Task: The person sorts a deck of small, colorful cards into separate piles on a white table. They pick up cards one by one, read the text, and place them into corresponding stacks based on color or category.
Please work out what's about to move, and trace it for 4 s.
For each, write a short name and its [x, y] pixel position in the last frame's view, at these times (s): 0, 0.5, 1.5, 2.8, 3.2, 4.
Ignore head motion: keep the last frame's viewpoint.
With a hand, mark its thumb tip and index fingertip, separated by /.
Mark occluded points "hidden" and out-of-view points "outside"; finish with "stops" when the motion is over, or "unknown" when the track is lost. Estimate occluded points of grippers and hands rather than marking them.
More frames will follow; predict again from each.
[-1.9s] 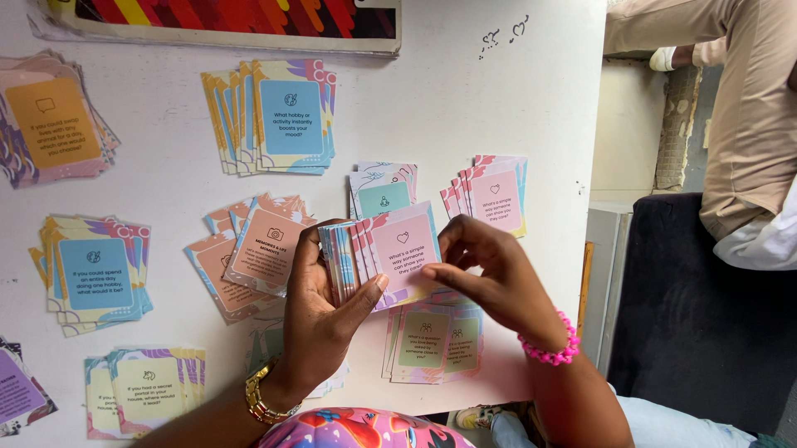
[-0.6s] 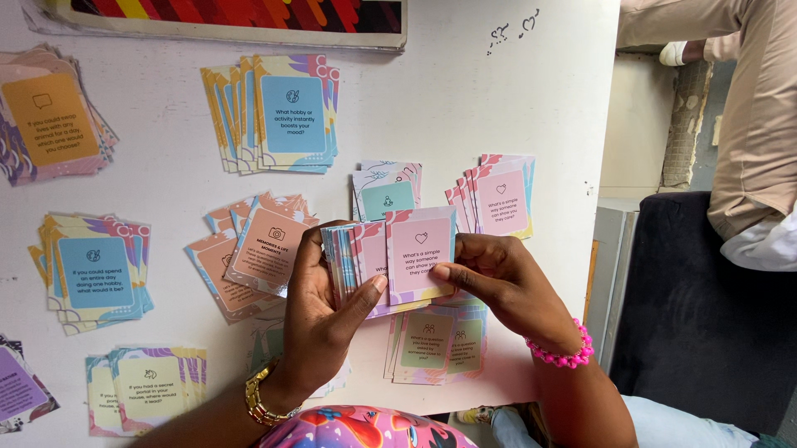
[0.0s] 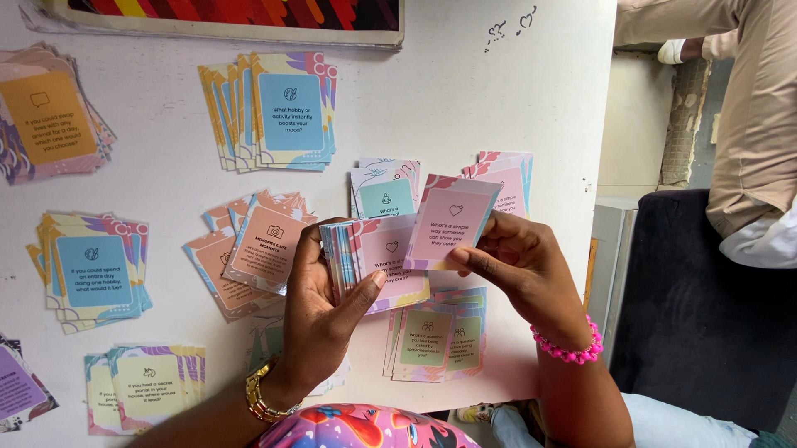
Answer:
pink heart card: [452, 223] [639, 150] [492, 194] [473, 197] stops
pink heart card: [391, 263] [392, 261] [392, 261] [400, 263] [409, 264] [418, 261]
right hand: [456, 255]/[455, 253] [626, 184]/[617, 192] [510, 214]/[533, 184] [435, 252]/[451, 248] [421, 267]/[443, 273] [430, 262]/[453, 263]

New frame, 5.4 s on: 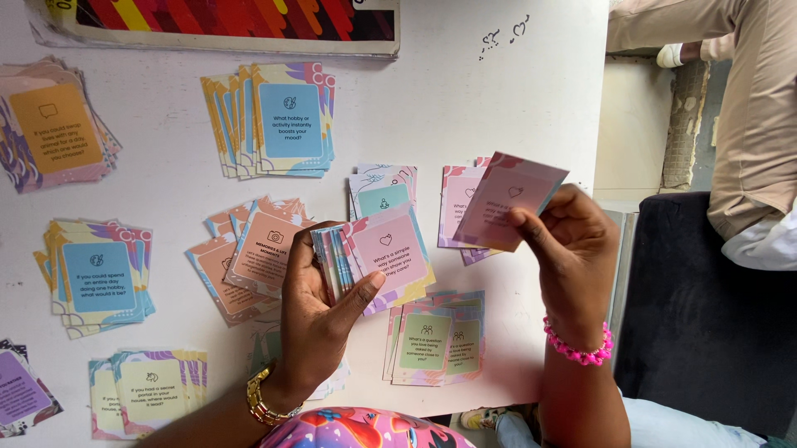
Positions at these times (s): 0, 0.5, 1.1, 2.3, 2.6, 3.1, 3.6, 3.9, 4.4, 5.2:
pink heart card: [511, 203] [485, 209] [484, 209] [484, 209] [484, 209] hidden hidden hidden hidden hidden
pink heart card: [390, 255] [388, 253] [392, 257] [417, 254] [426, 241] [490, 202] [482, 205] stops
pink heart card: hidden hidden hidden hidden [383, 270] [393, 262] [394, 263] [395, 264] [401, 263] [412, 261]
left hand: [378, 277]/[345, 233] [377, 275]/[344, 232] [380, 274]/[347, 232] [375, 287]/[357, 244] [373, 282]/[354, 247] [372, 281]/[350, 247] [373, 282]/[352, 246] stops
right hand: [512, 212]/[530, 218] [486, 216]/[515, 185] [481, 218]/[518, 180] [431, 258]/[428, 255] [445, 244]/[439, 241] [494, 205]/[522, 220] [486, 206]/[512, 205] [486, 208]/[515, 194] [435, 260]/[443, 250] [426, 263]/[442, 262]

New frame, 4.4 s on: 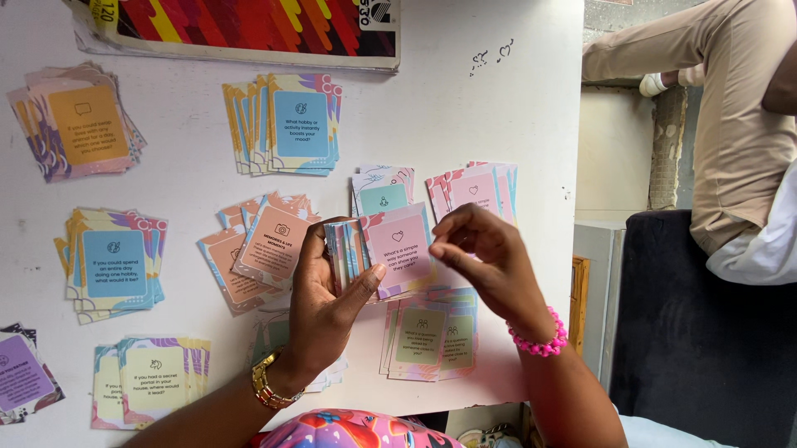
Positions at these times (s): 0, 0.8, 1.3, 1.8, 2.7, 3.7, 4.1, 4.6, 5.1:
pink heart card: [400, 250] [409, 251] [414, 249] [453, 217] [499, 224] [497, 233] [450, 234] [452, 229] [501, 206]
right hand: [431, 248]/[438, 241] [423, 253]/[437, 253] [432, 247]/[442, 255] [473, 219]/[465, 239] [482, 224]/[491, 234] [481, 225]/[486, 238] [472, 223]/[466, 216] [460, 229]/[465, 225] [516, 193]/[524, 210]

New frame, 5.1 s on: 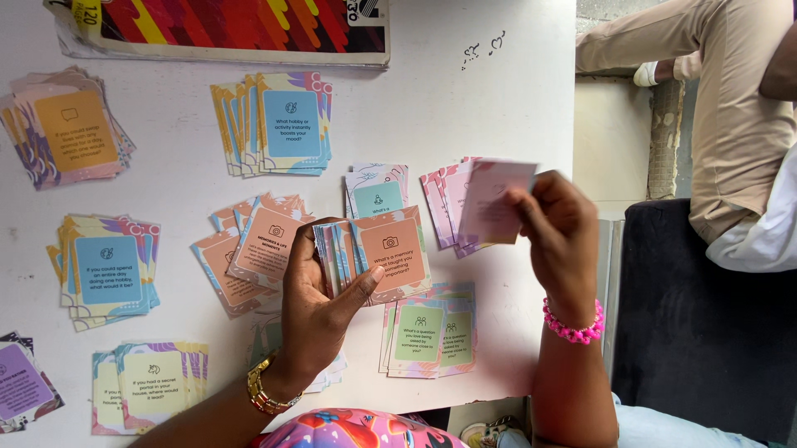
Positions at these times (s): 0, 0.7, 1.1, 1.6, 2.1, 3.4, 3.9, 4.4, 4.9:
deck of colorful cards: [372, 256] [371, 257] [371, 262] [357, 343] [253, 395] [144, 443] outside outside outside
pink heart card: [497, 203] [477, 210] [467, 221] stops
peach camera card: [392, 254] [391, 255] [391, 259] [381, 344] [288, 384] [173, 435] [165, 443] outside outside
left hand: [378, 269]/[346, 235] [377, 271]/[347, 234] [376, 274]/[346, 240] [357, 366]/[334, 303] [245, 411]/[242, 351] outside/[138, 392] outside/[139, 413] outside/[137, 413] outside/[143, 419]
right hand: [512, 189]/[520, 207] [481, 205]/[514, 179] [521, 174]/[520, 192] [485, 249]/[476, 262] [301, 370]/[318, 362] outside/[227, 432] outside/[222, 434] outside/[222, 445] outside

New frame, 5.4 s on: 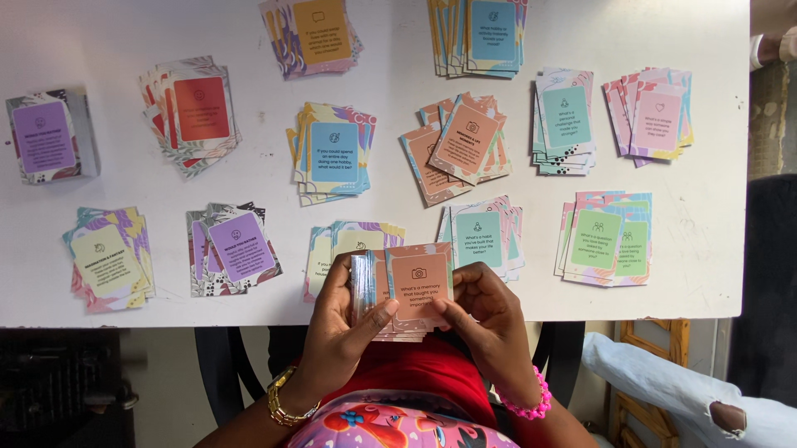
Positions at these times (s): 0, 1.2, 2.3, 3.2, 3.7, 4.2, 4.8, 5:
deck of colorful cards: [398, 292] [411, 257] [494, 279] [491, 291] [406, 294] [376, 279] [386, 229] [375, 225]
peach camera card: [420, 286] [503, 258] [703, 201] [523, 250] [443, 233] [384, 236] [384, 180] [373, 177]
left hand: [396, 299]/[383, 259] [401, 268]/[394, 224] [498, 282]/[482, 254] [491, 292]/[493, 267] [403, 303]/[411, 272] [355, 296]/[355, 262] [211, 174]/[204, 135] [214, 167]/[203, 113]
right hand: [437, 301]/[446, 292] [512, 270]/[528, 273] [703, 227]/[686, 242] [546, 272]/[555, 277] [462, 262]/[439, 258] [381, 291]/[383, 272] [390, 234]/[395, 240] [379, 232]/[384, 237]

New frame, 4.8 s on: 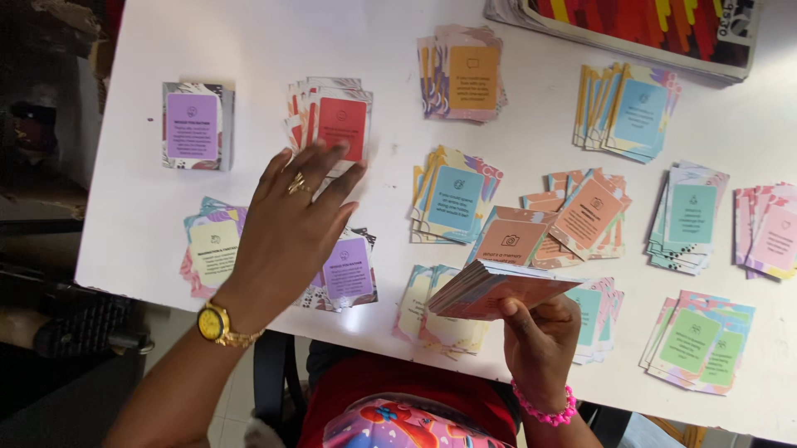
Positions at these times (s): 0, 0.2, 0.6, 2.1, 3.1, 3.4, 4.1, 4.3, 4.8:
deck of colorful cards: [501, 291] [490, 285] [488, 277] [488, 286] [574, 275] [567, 277] [561, 277] [559, 277] [567, 273]
peach camera card: [509, 243] [499, 237] [496, 229] [496, 238] hidden hidden hidden hidden hidden
pile of red cards: [331, 128] [333, 129] [324, 94] [317, 88] stops
pile of mustard-yellow cards: [463, 76] [463, 76] [463, 76] [445, 59] [427, 54] stops
pile of blue and yellow cards: [453, 197] [453, 197] [453, 197] [453, 197] [455, 194] [429, 168] [418, 161] stops
left hand: [351, 203]/[359, 168] [342, 188]/[350, 139] [334, 144]/[336, 96] [455, 104]/[484, 54] [456, 240]/[496, 190] [430, 215]/[468, 157] [376, 230]/[376, 183] [340, 296]/[342, 283] [299, 335]/[294, 339]
right hand: [506, 299]/[506, 304] [495, 294]/[497, 299] [493, 286]/[488, 283] [494, 293]/[486, 289] [591, 284]/[580, 277] [581, 286]/[573, 284] [577, 285]/[559, 292] [575, 288]/[557, 294] [578, 289]/[556, 309]

